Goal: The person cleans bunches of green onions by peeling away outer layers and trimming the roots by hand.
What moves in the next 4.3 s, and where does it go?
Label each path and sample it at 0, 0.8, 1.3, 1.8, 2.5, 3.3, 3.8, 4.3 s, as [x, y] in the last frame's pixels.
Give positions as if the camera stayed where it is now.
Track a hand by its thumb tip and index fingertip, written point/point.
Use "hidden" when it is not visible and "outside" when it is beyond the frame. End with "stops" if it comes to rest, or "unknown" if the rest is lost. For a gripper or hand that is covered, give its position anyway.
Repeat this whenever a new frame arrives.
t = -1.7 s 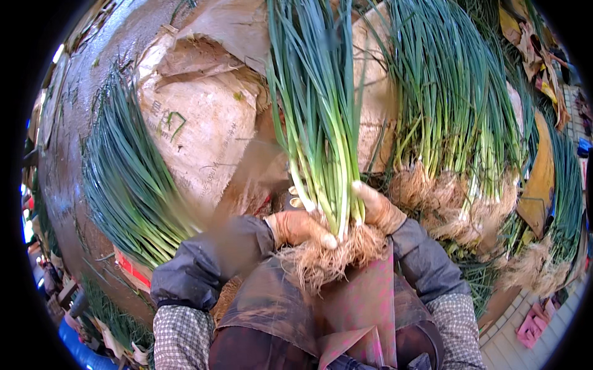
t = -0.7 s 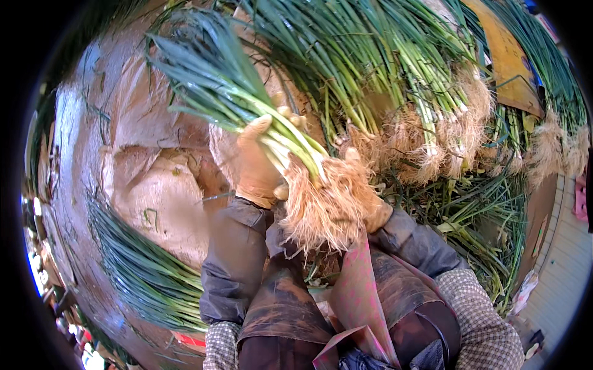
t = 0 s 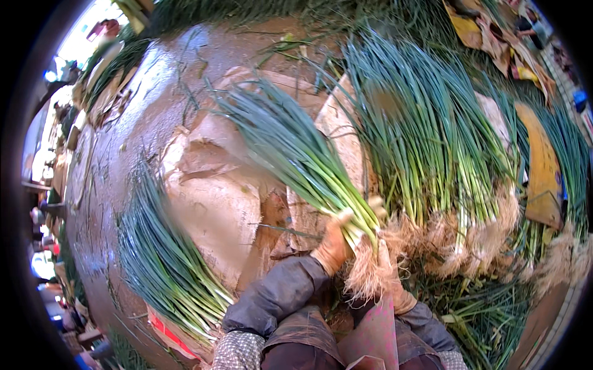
large bunch of green onions: [310, 166] [294, 187] [280, 199] [146, 218] [43, 215] hidden [164, 292] [172, 281]
left hand: [351, 209]/[366, 193] [283, 279]/[287, 272] [241, 285]/[242, 277] [45, 196]/[47, 197] unknown
right hand: [377, 239]/[362, 229] [327, 199]/[330, 207] [443, 166]/[436, 171] [182, 254]/[126, 173] [524, 309]/[526, 300] [493, 323]/[502, 309] outside/[492, 343] [227, 331]/[229, 308]

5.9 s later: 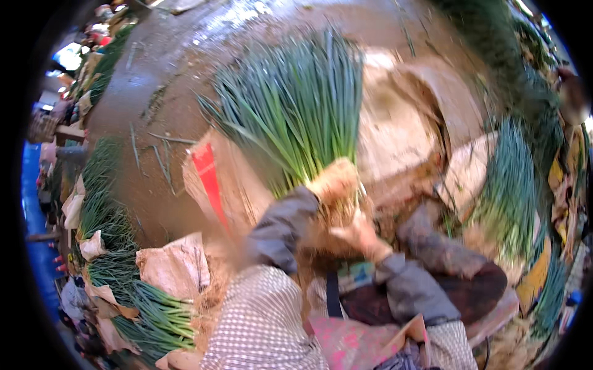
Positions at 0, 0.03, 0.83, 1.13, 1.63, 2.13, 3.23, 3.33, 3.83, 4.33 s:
large bunch of green onions: [326, 129] [317, 133] [339, 135] [356, 129] hidden hidden hidden hidden hidden hidden
small bunch of green onions: hidden hidden hidden hidden [524, 252] [505, 190] [500, 190] [500, 193] [503, 192] [493, 181]
left hand: [355, 189]/[357, 183] [352, 186]/[357, 181] [319, 202]/[320, 199] [337, 188]/[348, 183] [435, 189]/[436, 189] [478, 203]/[476, 211] [477, 217]/[474, 224] [475, 222]/[472, 229] [475, 207]/[476, 214] [469, 202]/[468, 207]
right hand: [332, 234]/[358, 206] [332, 234]/[354, 204] [369, 192]/[371, 189] [539, 183]/[540, 177] [511, 261]/[516, 267] [479, 232]/[485, 221] [494, 208]/[490, 208] [487, 200]/[480, 198] [495, 229]/[484, 222] [486, 223]/[478, 224]

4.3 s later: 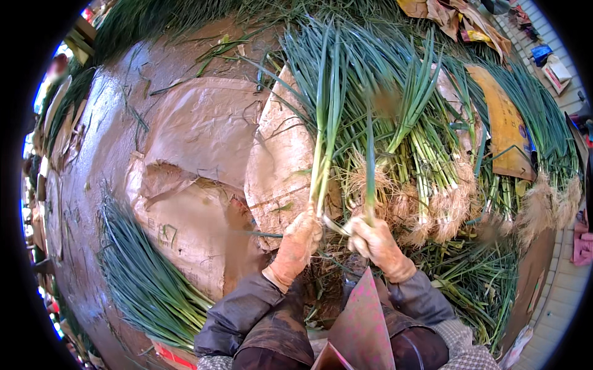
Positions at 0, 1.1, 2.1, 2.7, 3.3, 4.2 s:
small bunch of green onions: [324, 143] [324, 138] [328, 146] [298, 162] [296, 147] [313, 170]
left hand: [313, 218]/[322, 217] [311, 219]/[306, 207] [321, 226]/[316, 216] [307, 224]/[310, 211] [326, 220]/[338, 208] [329, 236]/[333, 222]
right hand: [360, 218]/[350, 230] [338, 212]/[335, 188] [313, 211]/[315, 212] [366, 254]/[366, 245] [379, 173]/[373, 177] [355, 204]/[356, 214]

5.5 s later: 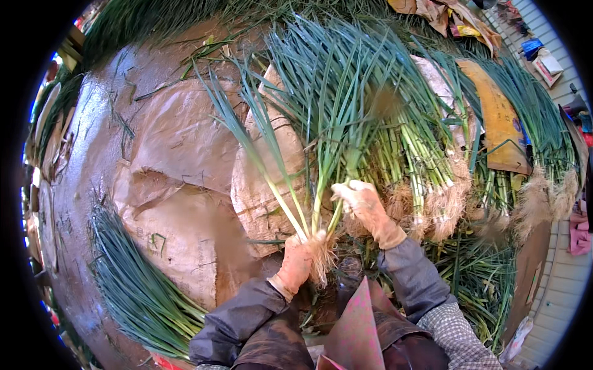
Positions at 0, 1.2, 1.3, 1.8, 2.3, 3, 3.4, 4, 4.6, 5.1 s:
small bunch of green onions: [301, 166] [288, 165] [284, 163] [278, 161] [270, 166] [313, 180] [290, 160] [290, 171] [312, 184] [263, 178]
left hand: [321, 234]/[326, 233] [318, 232]/[321, 230] [314, 229]/[318, 227] [307, 221]/[309, 219] [294, 228]/[301, 226] [342, 253]/[344, 247] [319, 225]/[329, 230] [311, 233]/[323, 239] [343, 281]/[350, 273] [316, 241]/[317, 237]
right hand: [339, 189]/[338, 197] [311, 161]/[307, 167] [320, 177]/[313, 177] [295, 212]/[304, 204] [406, 251]/[406, 243] [355, 202]/[355, 205] [373, 276]/[368, 282] [330, 220]/[326, 221] [317, 260]/[312, 241] [359, 218]/[369, 216]

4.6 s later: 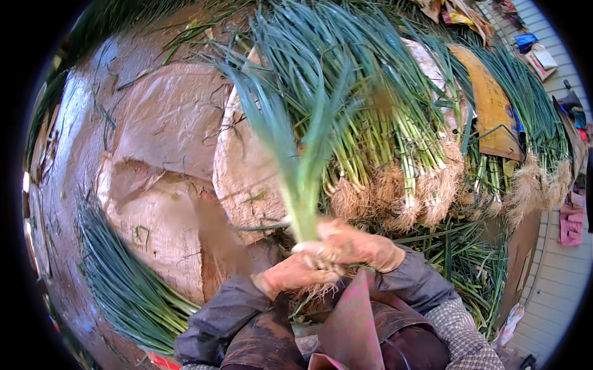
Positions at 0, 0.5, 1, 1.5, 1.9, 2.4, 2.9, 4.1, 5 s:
small bunch of green onions: [298, 166] [246, 162] [263, 163] [261, 162] [282, 162] [280, 159] [271, 167] [265, 165] [274, 179]
left hand: [334, 269]/[340, 260] [303, 227]/[305, 223] [308, 226]/[313, 221] [316, 224]/[316, 216] [333, 228]/[335, 219] [333, 222]/[328, 215] [320, 225]/[323, 217] [311, 221]/[313, 214] [315, 259]/[324, 249]
right hand: [306, 248]/[300, 227] [348, 202]/[359, 200] [330, 186]/[328, 201] [345, 190]/[344, 187] [341, 169]/[334, 177] [329, 196]/[343, 193] [336, 198]/[326, 197] [318, 191]/[309, 195] [356, 249]/[356, 229]

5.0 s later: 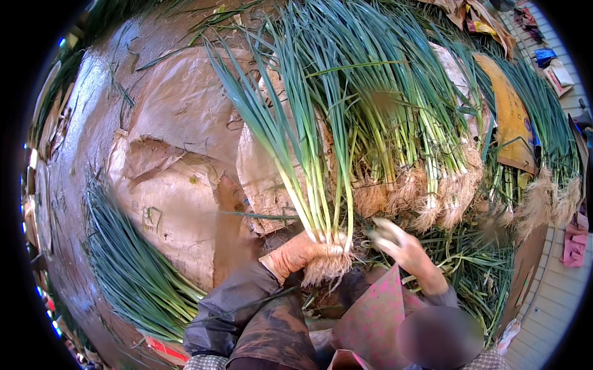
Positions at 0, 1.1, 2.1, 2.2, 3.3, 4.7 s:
small bunch of green onions: [306, 166] [271, 155] [292, 159] [293, 159] [292, 153] [294, 151]
left hand: [340, 251]/[348, 242] [313, 223]/[318, 218] [350, 231]/[355, 219] [352, 232]/[357, 220] [330, 223]/[336, 222] [331, 226]/[339, 218]
right hand: [378, 245]/[379, 225] [334, 233]/[338, 229] [349, 169]/[351, 176] [345, 169]/[346, 177] [367, 150]/[357, 160] [370, 154]/[355, 153]

